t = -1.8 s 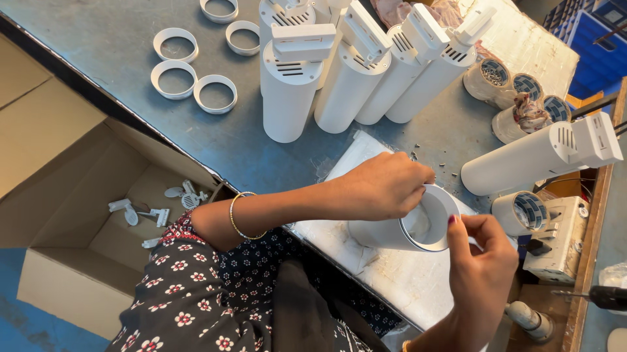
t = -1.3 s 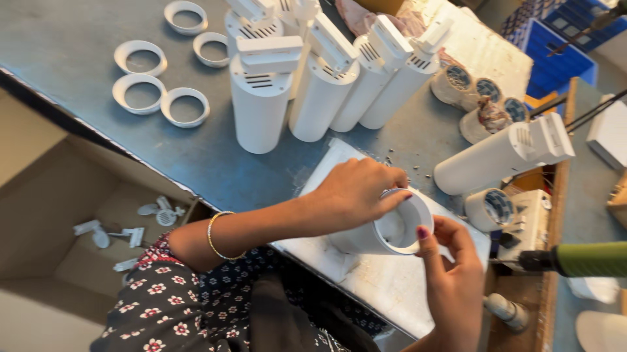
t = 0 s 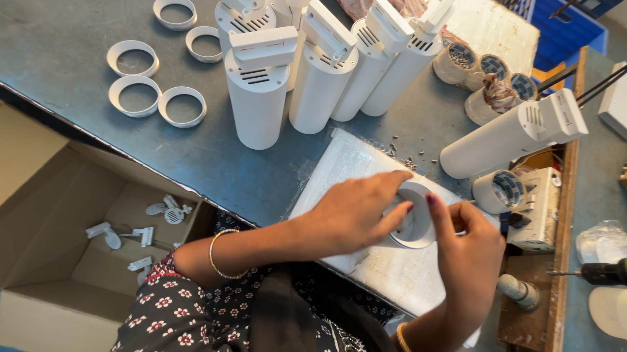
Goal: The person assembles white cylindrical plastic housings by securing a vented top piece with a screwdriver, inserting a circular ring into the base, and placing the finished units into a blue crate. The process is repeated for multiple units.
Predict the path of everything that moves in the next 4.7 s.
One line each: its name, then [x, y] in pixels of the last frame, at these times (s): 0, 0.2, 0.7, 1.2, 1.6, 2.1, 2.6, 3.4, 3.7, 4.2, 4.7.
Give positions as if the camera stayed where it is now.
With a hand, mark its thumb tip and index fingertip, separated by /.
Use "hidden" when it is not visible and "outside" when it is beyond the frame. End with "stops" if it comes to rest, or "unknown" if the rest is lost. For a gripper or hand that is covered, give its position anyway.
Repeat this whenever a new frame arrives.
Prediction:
white cylindrical housing tube: [394, 223] [390, 222] [395, 224] [399, 223] [387, 223] [391, 223] [389, 224] [403, 214] [417, 204] [416, 202] [411, 217]
white plastic ring: [413, 214] [415, 213] [415, 216] [415, 215] [415, 214] [415, 214] [414, 213] [427, 210] [463, 185] [469, 182] [454, 212]
left hand: [405, 208]/[404, 171] [407, 189]/[399, 182] [412, 207]/[409, 179] [396, 215]/[408, 175] [409, 187]/[406, 183] [399, 200]/[402, 174] [394, 206]/[404, 183] [391, 249]/[418, 194] [395, 239]/[417, 194] [399, 236]/[422, 193] [391, 248]/[416, 200]
right hand: [430, 198]/[441, 220] [437, 219]/[439, 215] [433, 196]/[443, 212] [435, 194]/[446, 220] [439, 219]/[437, 216] [434, 189]/[443, 209] [436, 194]/[448, 216] [429, 196]/[425, 185] [457, 170]/[456, 157] [463, 175]/[464, 165] [456, 204]/[444, 186]

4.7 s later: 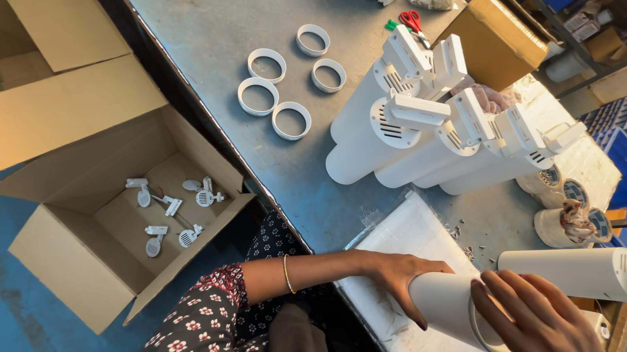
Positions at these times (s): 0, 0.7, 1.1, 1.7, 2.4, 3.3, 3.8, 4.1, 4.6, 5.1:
white cylindrical housing tube: [453, 306] [461, 313] [465, 315] [418, 297] [431, 289] [445, 286] [416, 270] [405, 273] outside [401, 320]
white plastic ring: [493, 318] [508, 327] [514, 315] outside outside [296, 109] [304, 89] [321, 106] stops
left hand: [419, 328]/[457, 289] [419, 333]/[457, 292] [419, 333]/[456, 290] [369, 319]/[405, 275] [327, 348]/[338, 330] [289, 108]/[305, 86] [285, 107]/[295, 96] [309, 224]/[314, 232] [406, 317]/[418, 308] [426, 336]/[436, 323]
right hand: [498, 310]/[491, 287] [501, 314]/[513, 281] [550, 337]/[546, 304] outside outside/[379, 351] [409, 293]/[505, 318] [373, 281]/[427, 274] [361, 295]/[412, 274] outside [382, 309]/outside

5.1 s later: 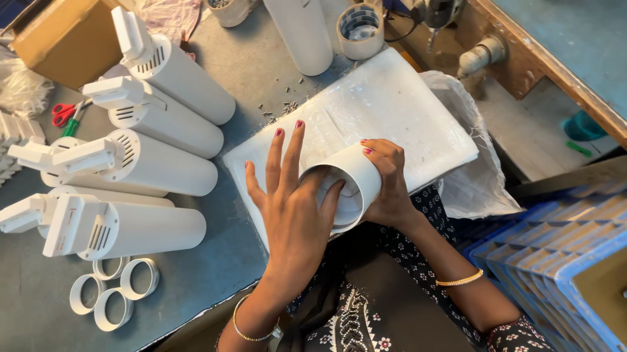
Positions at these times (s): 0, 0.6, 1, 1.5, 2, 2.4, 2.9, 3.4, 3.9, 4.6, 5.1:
white cylindrical housing tube: [345, 186] [349, 182] [352, 184] [384, 126] [398, 132] outside outside [622, 260] outside stops
thin white round sheet: [345, 198] [340, 186] [344, 187] [264, 197] [312, 177] [479, 212] [445, 192] [441, 183] [443, 188] [441, 177] [441, 183]
left hand: [340, 187]/[330, 174] [329, 175]/[332, 166] [337, 189]/[336, 185] [257, 183]/[254, 154] [294, 196]/[301, 187] [455, 212]/[461, 214] [439, 189]/[442, 190] [445, 190]/[443, 191] [446, 197]/[452, 183] [449, 200]/[455, 186] [445, 205]/[448, 196]
right hand: [339, 196]/[368, 154] [339, 190]/[366, 150] [341, 190]/[368, 151] [353, 176]/[386, 128] [370, 183]/[409, 128] [567, 216]/outside outside [595, 239]/outside [613, 240]/outside [612, 246]/outside [611, 247]/outside

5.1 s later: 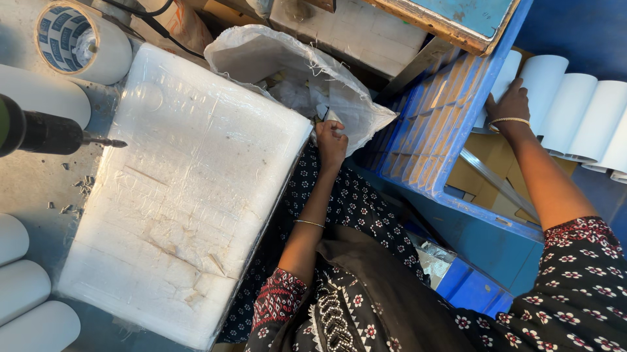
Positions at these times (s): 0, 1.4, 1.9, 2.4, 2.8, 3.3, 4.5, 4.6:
white housing with vented top and adapter: outside outside outside outside [110, 280] [119, 279] [128, 255] [134, 245]
left hand: [344, 135]/[341, 126] [334, 238]/[344, 210] [75, 341]/outside [129, 312]/outside [217, 197]/[94, 239] [210, 201]/[86, 265] [154, 213]/[83, 215] [157, 212]/[84, 218]
right hand: [478, 91]/[515, 75] [522, 15]/[514, 14] [172, 160]/[204, 160] [174, 164]/[200, 168] [118, 270]/[52, 203] [140, 272]/[40, 264] [167, 232]/[62, 162] [174, 210]/[68, 141]

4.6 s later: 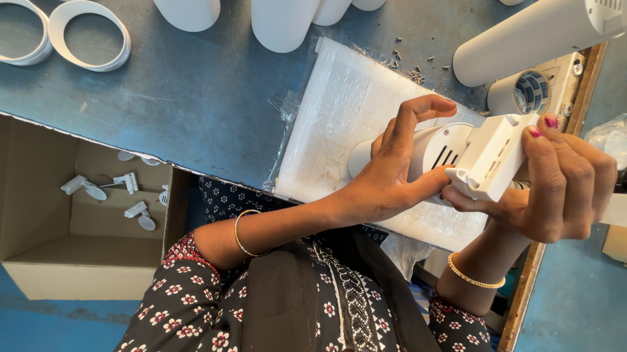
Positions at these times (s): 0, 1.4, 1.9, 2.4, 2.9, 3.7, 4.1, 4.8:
green electric screwdriver: outside outside outside [626, 185] outside [606, 127] [597, 118] outside
left hand: [454, 177]/[440, 111] [437, 174]/[430, 117] [441, 174]/[433, 115] [441, 173]/[434, 117] [443, 172]/[436, 119] [449, 174]/[442, 121] [450, 169]/[442, 117] [451, 168]/[448, 113]
right hand: [443, 182]/[533, 138] outside outside outside outside outside outside outside

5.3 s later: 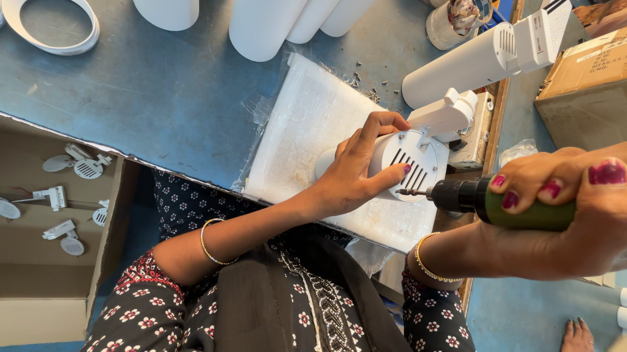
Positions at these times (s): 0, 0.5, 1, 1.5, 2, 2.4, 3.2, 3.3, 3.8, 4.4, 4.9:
white housing with vented top and adapter: [390, 163] [389, 163] [389, 164] [393, 175] [410, 171] [410, 171] [410, 171] [410, 171] [410, 171] [410, 171] [414, 181]
green electric screwdriver: [514, 201] [507, 210] [515, 199] [514, 192] [528, 186] [560, 167] [550, 162] [550, 162] [547, 152] [543, 176] [544, 181]
left hand: [403, 170]/[401, 126] [404, 170]/[402, 128] [407, 169]/[405, 125] [410, 144]/[410, 136] [411, 122]/[424, 104] [410, 117]/[410, 134] [394, 197]/[396, 187] [394, 192]/[399, 184] [384, 175]/[398, 165] [385, 187]/[394, 168] [424, 169]/[412, 152]
right hand: [613, 168]/[557, 202] [599, 193]/[559, 207] [602, 169]/[565, 195] [597, 156]/[565, 180] [612, 142]/[607, 141] outside/[604, 162] outside/[592, 158] outside/[592, 156] [624, 109]/[594, 138] [619, 144]/[589, 166] [604, 144]/[609, 147]

